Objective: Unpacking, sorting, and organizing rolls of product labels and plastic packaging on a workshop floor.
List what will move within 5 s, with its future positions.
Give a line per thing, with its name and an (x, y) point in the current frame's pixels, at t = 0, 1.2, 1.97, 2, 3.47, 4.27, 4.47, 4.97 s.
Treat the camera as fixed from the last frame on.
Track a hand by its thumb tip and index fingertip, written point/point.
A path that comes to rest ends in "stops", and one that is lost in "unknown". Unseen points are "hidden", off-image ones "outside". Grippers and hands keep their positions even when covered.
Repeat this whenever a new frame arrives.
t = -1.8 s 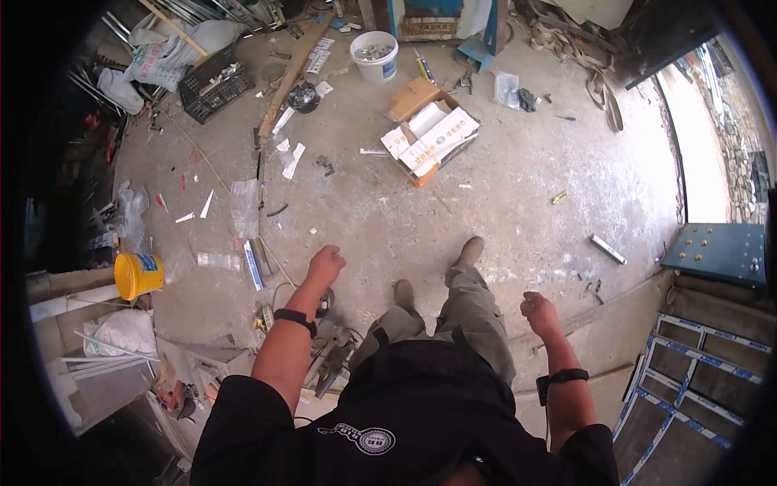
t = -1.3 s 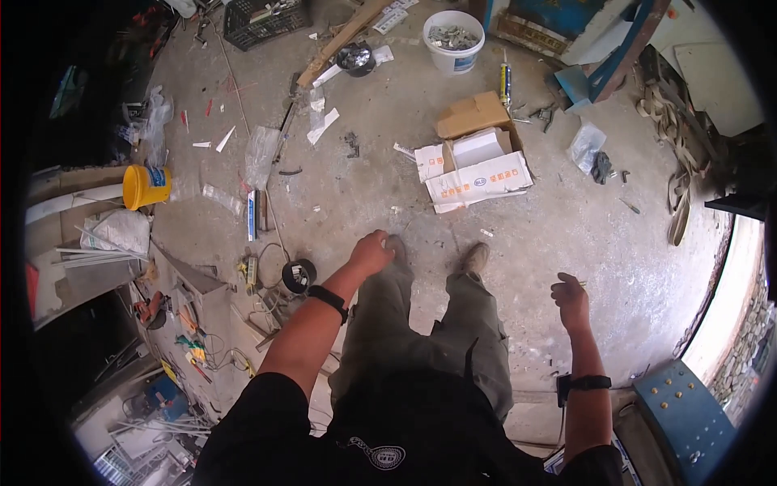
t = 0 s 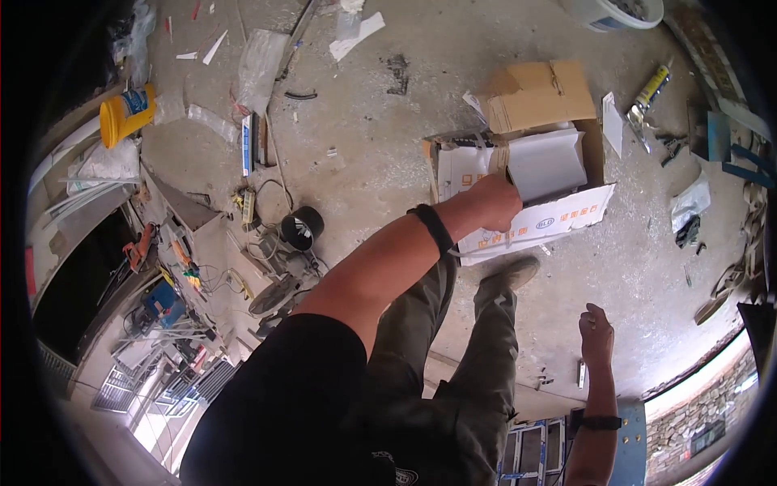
open cardboard box: (524, 170) (290, 162) (277, 181) (277, 181) (251, 112) (267, 11) outside outside
large white paper sheet: (545, 163) (297, 129) (271, 156) (272, 155) (253, 75) outside outside outside
small printed label strip: (472, 103) (495, 121) (369, 41) (373, 44) outside outside hidden outside
torn white paper piece: (357, 36) (357, 36) (345, 48) (348, 50) outside outside hidden hidden
left hand: (500, 225)/(500, 214) (278, 242)/(266, 236) (275, 255)/(268, 250) (276, 253)/(269, 248) (227, 184)/(217, 176) (224, 52)/(220, 42) (245, 27)/(245, 15) outside
right hand: (585, 320)/(589, 307) (499, 139)/(507, 126) (388, 42)/(384, 34) (388, 41)/(383, 34) outside outside outside outside

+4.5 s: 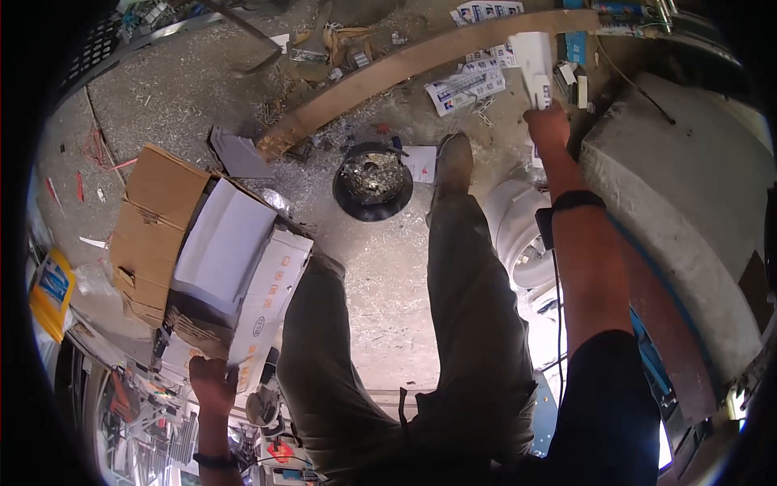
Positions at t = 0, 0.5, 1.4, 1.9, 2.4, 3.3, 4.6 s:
open cardboard box: (209, 261) (238, 249) (232, 242) (235, 245) (227, 233) stops
large white paper sheet: (223, 243) (253, 223) (247, 221) (253, 225) (211, 274) stops
small printed label strip: (543, 92) (543, 71) hidden hidden hidden hidden hidden
torn white paper piece: (532, 61) (536, 50) (555, 79) (518, 66) (605, 106) (610, 83) (303, 220)
wide blue-printed label sheet: (488, 34) (488, 34) (514, 66) (474, 57) (507, 46) (408, 64) (221, 281)
clear plastic wrap: (465, 90) (465, 90) (472, 96) (438, 106) (409, 142) (326, 214) (230, 319)
long blue-printed label strips: (465, 90) (465, 90) (470, 96) (437, 104) (412, 140) (326, 211) (229, 320)
left hand: (234, 373)/(225, 364) (261, 355)/(250, 352) (247, 339)/(239, 343) (246, 328)/(237, 326) (332, 275)/(297, 235) (285, 261)/(284, 267) (225, 332)/(227, 317)
right hand: (528, 116)/(543, 109) (526, 85)/(536, 84) (527, 100)/(533, 97) (483, 99)/(480, 87) (506, 142)/(510, 107) (452, 187)/(466, 130) (284, 315)/(275, 286)

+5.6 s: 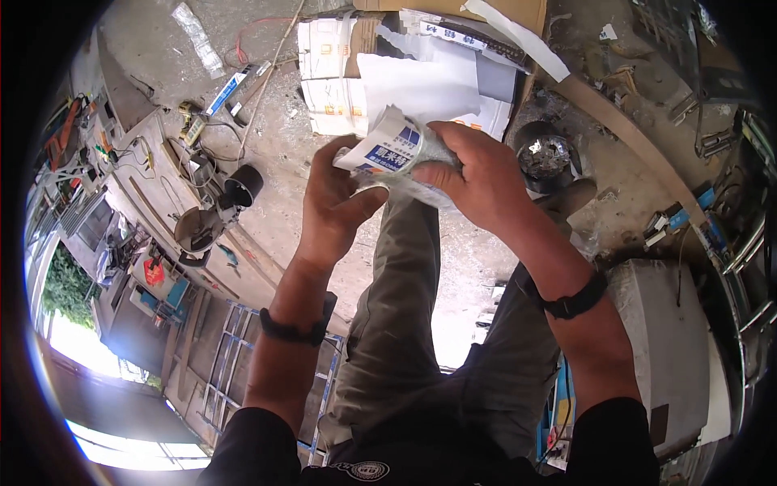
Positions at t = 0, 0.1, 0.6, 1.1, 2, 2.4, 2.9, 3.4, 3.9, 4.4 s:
clear plastic wrap: (419, 158) (419, 146) (394, 165) (407, 163) (383, 143) (410, 155) (482, 139) (606, 146) (514, 173) (501, 183)
long blue-printed label strips: (388, 148) (392, 141) (406, 186) (429, 185) (428, 168) (443, 177) (322, 141) (410, 178) (462, 255) (471, 250)
left hand: (378, 189)/(346, 135) (382, 195)/(343, 124) (419, 208)/(410, 203) (434, 208)/(425, 206) (363, 152)/(349, 125) (346, 134)/(358, 141) (242, 146)/(252, 148) (364, 151)/(365, 145) (454, 197)/(471, 164) (481, 215)/(471, 210)
right hand: (413, 177)/(426, 127) (422, 176)/(435, 127) (437, 182)/(442, 144) (462, 188)/(455, 145) (480, 184)/(491, 166) (508, 205)/(504, 179) (581, 178)/(579, 182) (624, 168)/(620, 161) (604, 197)/(578, 157) (535, 198)/(526, 165)

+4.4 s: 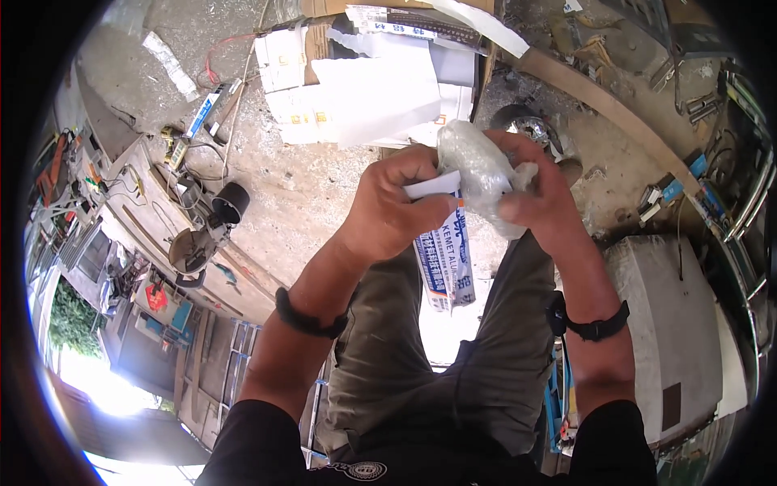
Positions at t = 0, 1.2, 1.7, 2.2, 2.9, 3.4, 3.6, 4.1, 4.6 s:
open cardboard box: (370, 67) (370, 67) (370, 67) (370, 67) (374, 54) (363, 49) stops
large white paper sheet: (374, 95) (374, 95) (374, 95) (374, 95) (373, 99) (356, 108) (354, 118) (366, 110) (366, 110)
torn white paper piece: (483, 24) (483, 24) (483, 24) (483, 24) (454, 21) hidden hidden hidden hidden
clear plastic wrap: (483, 173) (478, 197) (608, 133) (611, 74) stops
long blue-printed label strips: (443, 243) (401, 291) (348, 247) (462, 213) (514, 82) (498, 88) (498, 88) hidden hidden
left hand: (447, 205)/(435, 200) (427, 195)/(430, 200) (342, 178)/(349, 183) (453, 166)/(457, 160) (328, 92)/(291, 83) (334, 96)/(322, 97) (321, 107)/(315, 109) (337, 103)/(312, 71) (332, 112)/(335, 88)
right hand: (501, 180)/(491, 147) (507, 188)/(507, 173) (630, 135)/(635, 131) (446, 191)/(455, 130) (430, 61)/(433, 35) (397, 74)/(385, 64) (392, 84)/(374, 68) (537, 113)/(559, 92) (476, 107)/(492, 107)

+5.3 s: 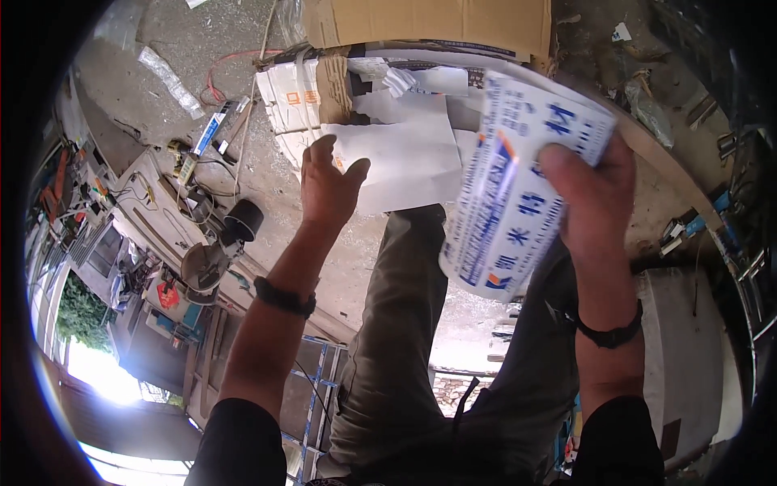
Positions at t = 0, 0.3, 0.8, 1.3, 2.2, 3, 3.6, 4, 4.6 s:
open cardboard box: (401, 87) (401, 87) (401, 87) (401, 87) (408, 109) (424, 92) (319, 203) (202, 256) (144, 256)
large white paper sheet: (398, 160) (398, 160) (410, 173) (373, 172) (408, 143) (392, 119) hidden hidden hidden
long blue-printed label strips: (524, 182) (439, 127) (447, 134) (454, 146) (437, 120) (455, 125) (399, 178) (221, 217) hidden
left hand: (360, 164)/(329, 137) (382, 183)/(360, 172) (401, 175)/(390, 176) (393, 150)/(376, 149) (412, 195)/(418, 188) (386, 142)/(381, 144) (307, 279)/(312, 275) (217, 297)/(220, 297) (145, 283)/(149, 282)
right hand: (543, 151)/(546, 118) (420, 121)/(439, 72) (443, 140)/(453, 101) (462, 157)/(461, 81) (421, 133)/(420, 121) (436, 130)/(431, 105) (476, 257)/(473, 208) (433, 323)/(431, 264) (131, 87)/(169, 14)

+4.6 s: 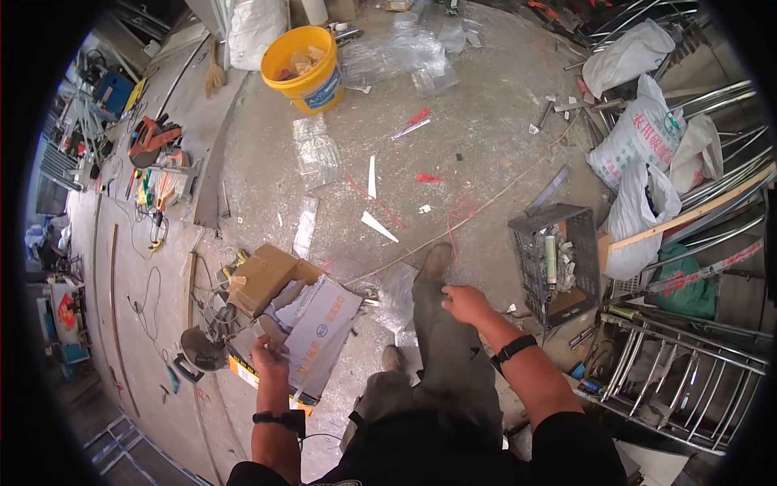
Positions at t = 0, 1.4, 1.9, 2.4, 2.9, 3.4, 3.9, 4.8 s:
open cardboard box: (289, 322) (282, 216) (279, 219) (277, 215) stops
triangular white paper scrap: (379, 226) (372, 234) (371, 239) (373, 183) (374, 178) (371, 181) (361, 183) (378, 178)
left hand: (265, 334)/(266, 336) (236, 219)/(240, 223) (237, 223)/(237, 226) (239, 227)/(236, 230) (240, 230)/(237, 234) (243, 227)/(240, 231) stops
right hand: (445, 303)/(446, 290) (380, 243)/(386, 237) (377, 250)/(384, 244) (378, 196)/(382, 194) (371, 194)/(381, 181) (370, 196)/(379, 184) (369, 196)/(370, 185) (381, 188)/(381, 178)

